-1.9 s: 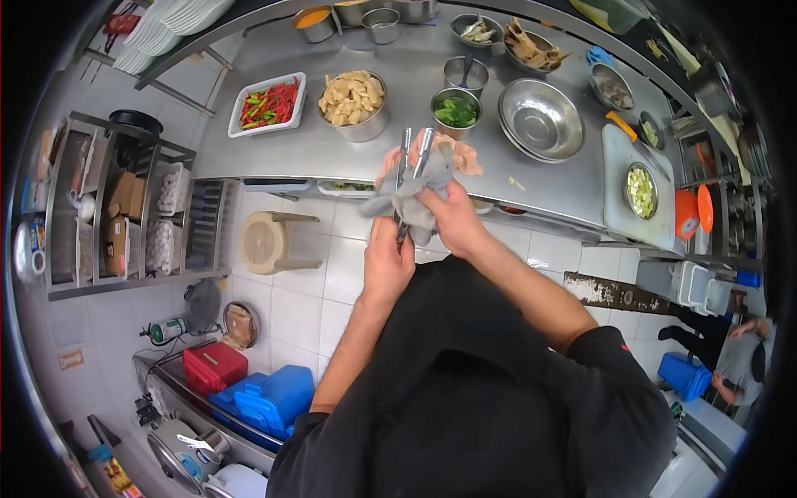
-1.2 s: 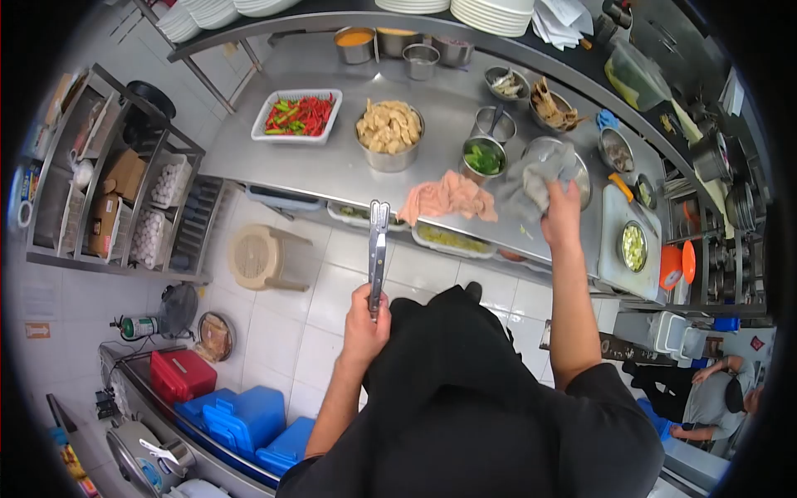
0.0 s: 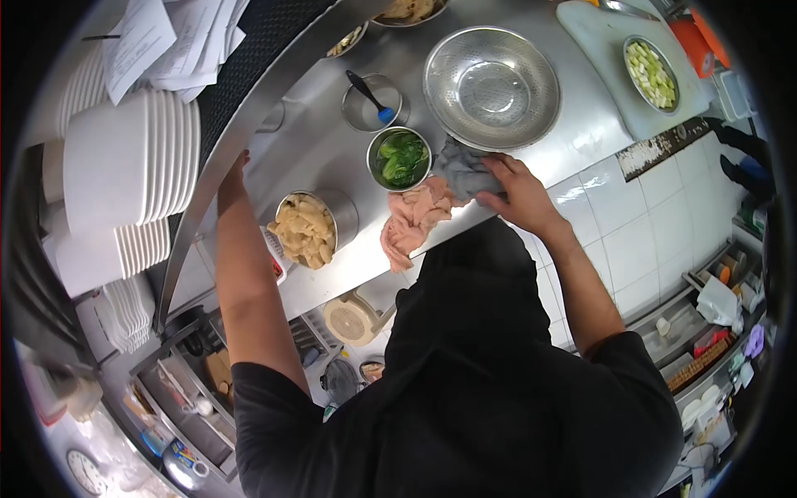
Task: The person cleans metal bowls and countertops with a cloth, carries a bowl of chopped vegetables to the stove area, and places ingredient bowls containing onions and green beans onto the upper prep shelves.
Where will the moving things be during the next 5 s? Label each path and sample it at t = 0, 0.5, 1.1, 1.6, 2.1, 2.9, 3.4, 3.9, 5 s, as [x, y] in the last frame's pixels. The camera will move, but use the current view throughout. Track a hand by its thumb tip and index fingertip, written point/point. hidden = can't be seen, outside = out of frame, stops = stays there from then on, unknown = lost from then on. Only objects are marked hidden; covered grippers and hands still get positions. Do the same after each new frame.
perforated steel bowl: [491, 88] [488, 89] [529, 51] [517, 54] [488, 94] [337, 125] [299, 137] [298, 119] [297, 113]
stacked steel bowls: [495, 101] [495, 101] [495, 101] [489, 107] [317, 95] [236, 175] [238, 174] [242, 165] [238, 166]
left hand: [243, 133]/[241, 136] [242, 128]/[230, 117] [413, 87]/[403, 70] [443, 70]/[433, 60] [255, 145]/[261, 134] [228, 213]/[235, 206] [230, 210]/[240, 204] [235, 203]/[242, 196] [233, 196]/[239, 189]
right hand: [485, 191]/[487, 162] [545, 114]/[564, 116] [601, 93]/[600, 99] [585, 94]/[581, 106] [547, 76]/[584, 78] [403, 133]/[415, 120] [321, 151]/[346, 134] [314, 137]/[339, 124] [324, 121]/[351, 102]

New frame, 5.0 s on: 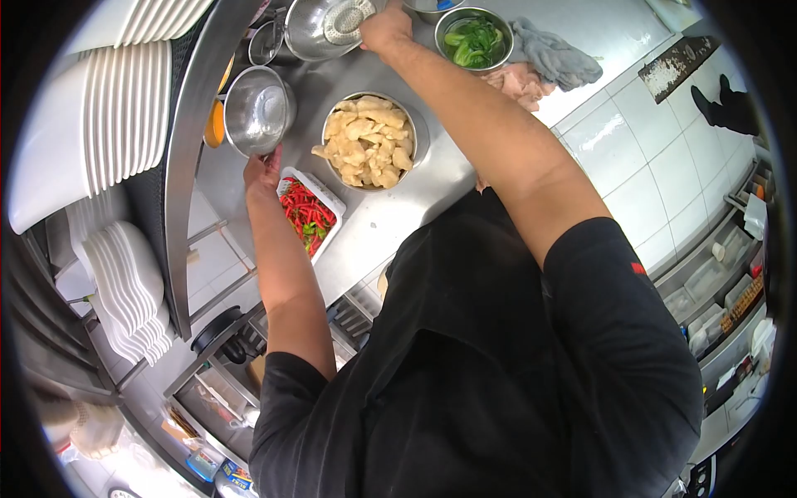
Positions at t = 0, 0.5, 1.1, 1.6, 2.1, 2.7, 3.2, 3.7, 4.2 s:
perforated steel bowl: [331, 22] [332, 12] outside [325, 4] [302, 12] stops
steel cup of orange sauce: [215, 123] [215, 123] [215, 123] [215, 123] [215, 123] [215, 123] [219, 135] [218, 141] [212, 167]
left hand: [257, 149]/[263, 141] [256, 147]/[252, 156] [288, 115]/[280, 119] [287, 117]/[276, 121] [233, 182]/[224, 189] [302, 290]/[293, 299] stops
right hand: [368, 21]/[395, 3] [357, 28]/[380, 22] [348, 10]/[361, 10] [345, 14]/[361, 13] [282, 67]/[300, 62] [232, 157]/[226, 148] [221, 146]/[221, 136] [217, 149]/[213, 137] [270, 156]/[268, 144]

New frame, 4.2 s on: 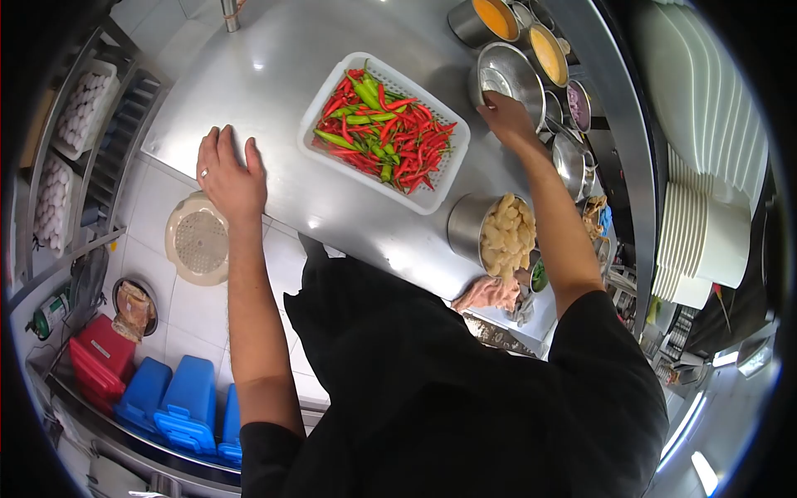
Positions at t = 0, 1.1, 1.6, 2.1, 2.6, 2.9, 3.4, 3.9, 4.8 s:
stacked steel bowls: [508, 86] [505, 89] [505, 89] [505, 89] [505, 89] [505, 89] [507, 87] [512, 105] [512, 105]
steel cup with blue brush: [553, 238] [553, 238] [553, 238] [553, 238] [553, 238] [553, 238] [553, 238] [553, 238] [569, 232]
left hand: [251, 140]/[228, 127] [256, 139]/[235, 126] [255, 139]/[233, 127] [256, 140]/[234, 128] [257, 140]/[235, 129] [258, 140]/[235, 129] [258, 141]/[237, 129] [261, 143]/[239, 131] [325, 238]/[285, 238]
right hand: [479, 108]/[486, 104] [543, 125]/[547, 125] [543, 120]/[545, 120] [544, 173]/[550, 177] [549, 171]/[556, 165] [519, 150]/[524, 132] [511, 134]/[512, 125] [573, 206]/[579, 193] [582, 238]/[582, 231]

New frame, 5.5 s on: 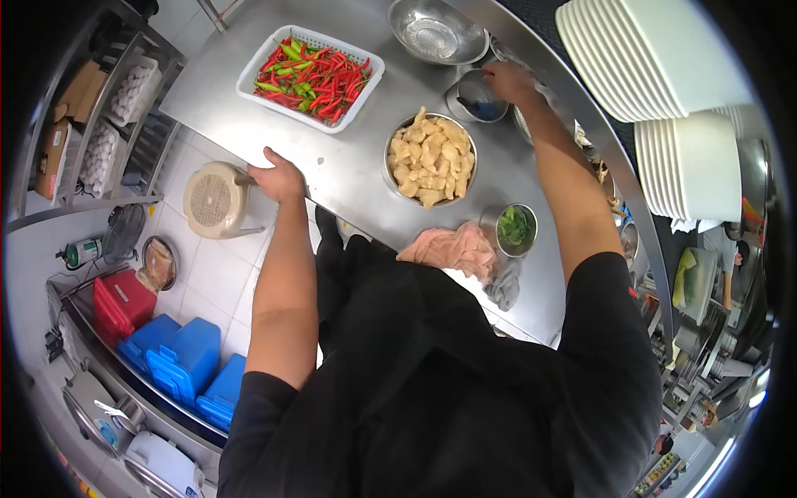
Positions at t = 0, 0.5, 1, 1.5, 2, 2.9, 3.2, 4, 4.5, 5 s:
perforated steel bowl: [542, 116] [542, 116] [542, 116] [542, 116] [539, 122] [544, 119] [545, 118] [545, 117] [525, 116] [523, 113]
steel cup with blue brush: [478, 97] [483, 87] [483, 82] stops
left hand: [267, 148]/[248, 165] [268, 148]/[248, 164] [269, 147]/[247, 165] [270, 148]/[247, 164] [420, 63]/[426, 35] [425, 60]/[416, 52] [415, 54]/[407, 49] [425, 60]/[419, 52] [425, 61]/[419, 53] [420, 55]/[415, 48]
right hand: [483, 77]/[486, 72] [488, 66]/[499, 64] [490, 56]/[497, 50] [486, 98]/[489, 90] [536, 152]/[538, 146] [546, 160]/[542, 156] [541, 163]/[540, 159] [544, 155]/[542, 149] [537, 166]/[548, 154] [534, 167]/[545, 157]

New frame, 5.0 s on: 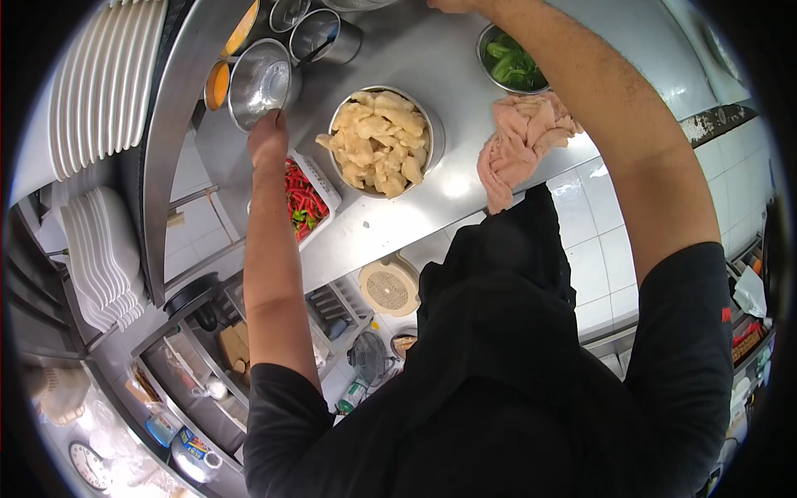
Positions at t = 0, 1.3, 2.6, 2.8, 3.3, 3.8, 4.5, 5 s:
perforated steel bowl: [361, 2] outside stops
steel cup of leafy greens: [513, 60] [513, 60] [513, 60] [513, 60] [513, 60] [513, 60] [513, 60] [473, 46]
left hand: [282, 113]/[278, 113] [269, 139]/[245, 126] [255, 295]/[251, 298] [285, 292]/[277, 299] [280, 272]/[265, 277] [277, 272]/[263, 277] [310, 274]/[293, 284] [329, 255]/[309, 272]
right hand: [434, 0]/outside outside [634, 56]/[639, 39] [469, 34]/[463, 6] [226, 152]/[221, 142] [219, 205]/[214, 197] [606, 107]/[614, 94] [505, 45]/[510, 43]

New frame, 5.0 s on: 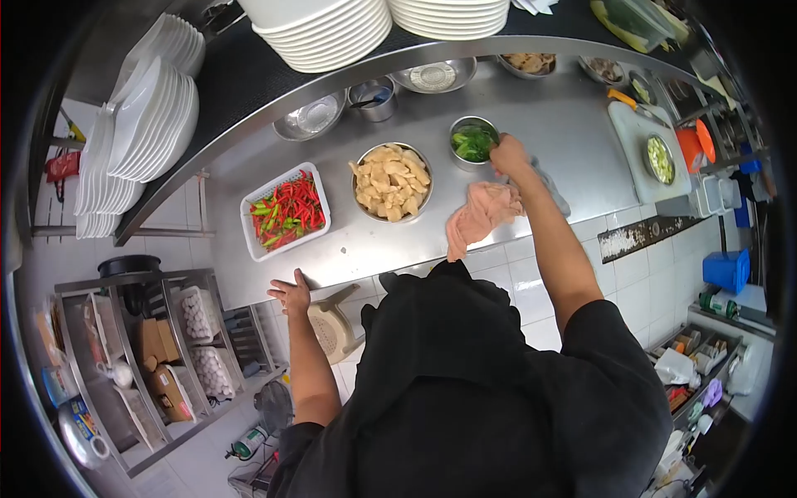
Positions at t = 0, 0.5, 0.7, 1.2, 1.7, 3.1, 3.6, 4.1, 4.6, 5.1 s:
gray cloth: [550, 192] [550, 192] [550, 192] [550, 192] [550, 192] [462, 193] [340, 248] [576, 203] [584, 176] [583, 168]
pink cloth: [483, 214] [483, 214] [483, 214] [483, 214] [483, 214] [418, 211] [316, 284] [548, 192] [546, 164] [543, 165]
steel cup of leafy greens: [473, 142] [394, 125] [387, 127] [414, 122] stops
steel pot of beige food pieces: [391, 182] [391, 182] [391, 182] [391, 182] [376, 167] [354, 141] stops
white basket of chili peppers: [285, 212] [285, 212] [285, 212] [285, 212] [285, 212] [285, 212] [280, 222] [351, 239] [441, 202] [480, 199]
left hand: [297, 270]/[270, 282] [296, 269]/[268, 280] [299, 277]/[275, 281] [364, 214]/[371, 217] [351, 189]/[354, 193] [249, 261]/[243, 265] [243, 254]/[244, 255] [300, 265]/[297, 270] [391, 228]/[387, 232] [437, 196]/[416, 174]
right hand: [493, 146]/[495, 147] [412, 123]/[418, 131] [403, 124]/[410, 131] [432, 120]/[438, 116] [434, 117]/[438, 120] [411, 236]/[438, 196] [332, 283]/[321, 271] [553, 215]/[564, 205] [554, 186]/[574, 169] [566, 181]/[572, 158]

